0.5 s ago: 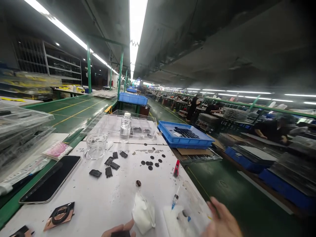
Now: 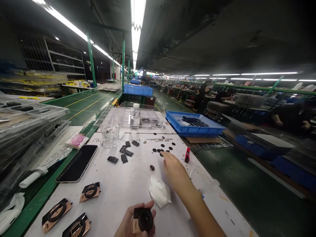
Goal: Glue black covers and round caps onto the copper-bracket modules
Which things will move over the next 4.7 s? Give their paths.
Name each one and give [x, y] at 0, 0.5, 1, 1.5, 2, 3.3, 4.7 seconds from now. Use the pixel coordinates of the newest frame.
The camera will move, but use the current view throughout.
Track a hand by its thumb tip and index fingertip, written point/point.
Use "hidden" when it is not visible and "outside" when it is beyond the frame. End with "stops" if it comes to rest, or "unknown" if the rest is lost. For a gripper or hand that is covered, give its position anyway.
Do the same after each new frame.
black and copper module: hidden hidden [142, 206] [142, 205] [140, 210] [140, 213] [141, 214]
large glue syringe: [209, 192] [201, 187] stops
round black cap: [152, 168] [151, 172] [151, 182] [148, 202] [147, 206] [142, 212] [146, 213]
right hand: [166, 161]/[159, 155] [148, 168]/[151, 169] [153, 180]/[150, 176] [149, 195]/[146, 194] [150, 198]/[152, 200] [148, 219]/[144, 202] [146, 219]/[146, 207]

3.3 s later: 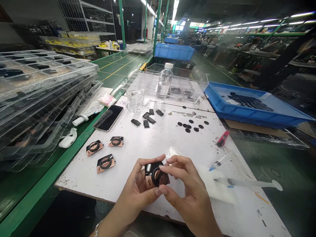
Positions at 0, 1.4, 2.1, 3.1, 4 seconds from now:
black and copper module: [157, 176] [157, 177] [159, 186] [160, 188] [159, 191]
round black cap: [159, 176] [162, 178] [162, 190] [163, 192] [162, 196]
left hand: [162, 185]/[157, 160] [165, 189]/[160, 166] [166, 208]/[161, 173] [166, 212]/[161, 175] [163, 216]/[159, 175]
right hand: [163, 183]/[162, 169] [162, 182]/[163, 173] [167, 194]/[166, 189] [169, 200]/[166, 190] [170, 201]/[169, 195]

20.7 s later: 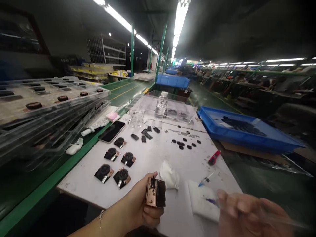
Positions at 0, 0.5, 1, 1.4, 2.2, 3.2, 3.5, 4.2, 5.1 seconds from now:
large glue syringe: hidden [196, 187] [190, 186] [189, 185] [214, 211] [195, 215] [199, 203] [206, 182] [206, 182]
black and copper module: [156, 193] [162, 197] [162, 198] [163, 199] [162, 193] [162, 194] [160, 193] [135, 176] [127, 166]
left hand: [158, 174]/[158, 193] [159, 182]/[163, 201] [160, 185]/[158, 197] [160, 185]/[158, 198] [158, 182]/[159, 190] [158, 184]/[159, 190] [157, 182]/[157, 190] [129, 167]/[133, 171] [121, 165]/[128, 164]

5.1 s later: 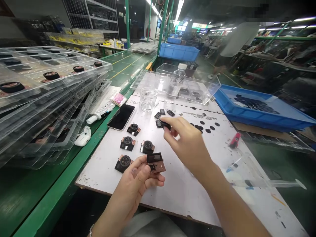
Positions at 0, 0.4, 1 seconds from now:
black and copper module: [156, 163] [183, 168] [187, 165]
black rectangular cover: [165, 125] [193, 170] [192, 169]
left hand: [150, 162]/[156, 159] [175, 165]/[187, 162] [181, 165]/[187, 159]
right hand: [167, 128]/[160, 121] [202, 166]/[204, 165] [201, 167]/[200, 165]

